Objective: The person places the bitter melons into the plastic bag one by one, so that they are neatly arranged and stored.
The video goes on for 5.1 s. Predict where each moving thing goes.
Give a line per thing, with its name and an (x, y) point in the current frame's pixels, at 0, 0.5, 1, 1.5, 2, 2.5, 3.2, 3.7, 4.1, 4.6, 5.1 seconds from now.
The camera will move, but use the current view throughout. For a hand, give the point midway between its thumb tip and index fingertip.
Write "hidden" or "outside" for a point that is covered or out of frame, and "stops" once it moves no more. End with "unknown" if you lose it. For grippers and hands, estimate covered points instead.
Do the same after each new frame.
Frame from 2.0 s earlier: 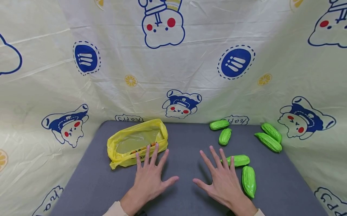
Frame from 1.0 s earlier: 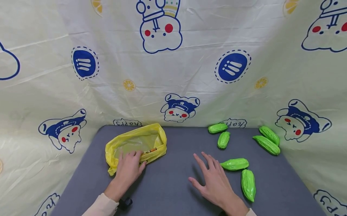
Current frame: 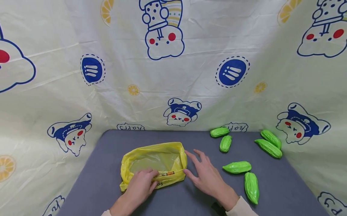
yellow plastic bag: (154, 165) (164, 170) (173, 170) (178, 171) stops
green bitter melon: (237, 167) (237, 167) (237, 167) (237, 167) (237, 167) (237, 167) (237, 167) (235, 168) (234, 167) (236, 166) (232, 161)
left hand: (166, 179) (177, 187) (164, 167) (163, 164) (165, 165) (164, 165) stops
right hand: (190, 160) (194, 162) (201, 162) (208, 162) (210, 161) (219, 158) (236, 166) (237, 167) (236, 167) (237, 166) (234, 162)

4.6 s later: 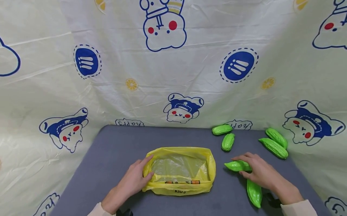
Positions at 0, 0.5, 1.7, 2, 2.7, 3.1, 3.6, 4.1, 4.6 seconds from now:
green bitter melon: (239, 166) (235, 162) (221, 156) (216, 155) (206, 152) (200, 152) (194, 154) (188, 155) (178, 157)
right hand: (240, 166) (236, 162) (222, 154) (217, 153) (207, 148) (201, 147) (195, 146) (189, 146) (180, 148)

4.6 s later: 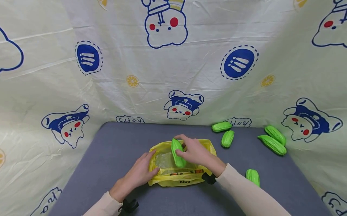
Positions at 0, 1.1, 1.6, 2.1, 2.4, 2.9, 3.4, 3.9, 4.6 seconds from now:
green bitter melon: (178, 153) (166, 163) stops
right hand: (181, 145) (170, 155) (176, 152) (185, 153) (191, 153) (205, 151) (223, 151) (238, 153) (250, 162)

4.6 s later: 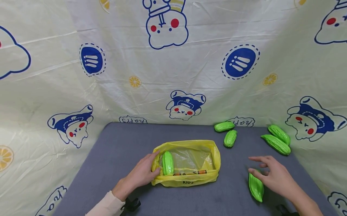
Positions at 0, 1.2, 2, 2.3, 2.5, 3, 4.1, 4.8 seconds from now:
green bitter melon: (256, 185) (262, 188) (255, 182) (253, 180) (252, 180) (249, 178) (243, 176) (237, 171)
right hand: (253, 162) (262, 183) (254, 179) (252, 178) (251, 178) (248, 176) (242, 174) (236, 170)

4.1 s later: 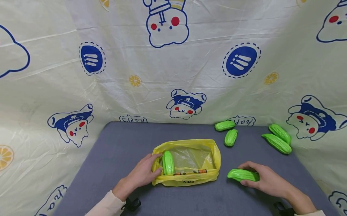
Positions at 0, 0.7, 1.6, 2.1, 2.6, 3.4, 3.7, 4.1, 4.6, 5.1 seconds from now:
green bitter melon: (243, 176) (237, 171) (225, 163) (216, 158) (209, 153) (202, 150) (200, 149) (197, 150) (194, 151) (189, 153)
right hand: (243, 174) (236, 170) (224, 161) (217, 156) (210, 150) (204, 146) (202, 145) (199, 145) (195, 146) (192, 147)

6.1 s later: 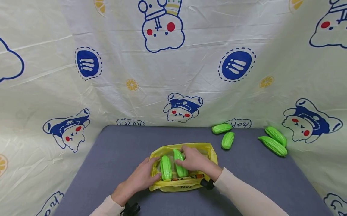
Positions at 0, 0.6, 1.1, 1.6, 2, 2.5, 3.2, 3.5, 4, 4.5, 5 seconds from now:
right hand: (183, 157) (182, 159) (185, 159) (192, 154) (196, 149) (203, 144) (216, 136) (221, 133) (227, 133) (230, 135) (230, 135)

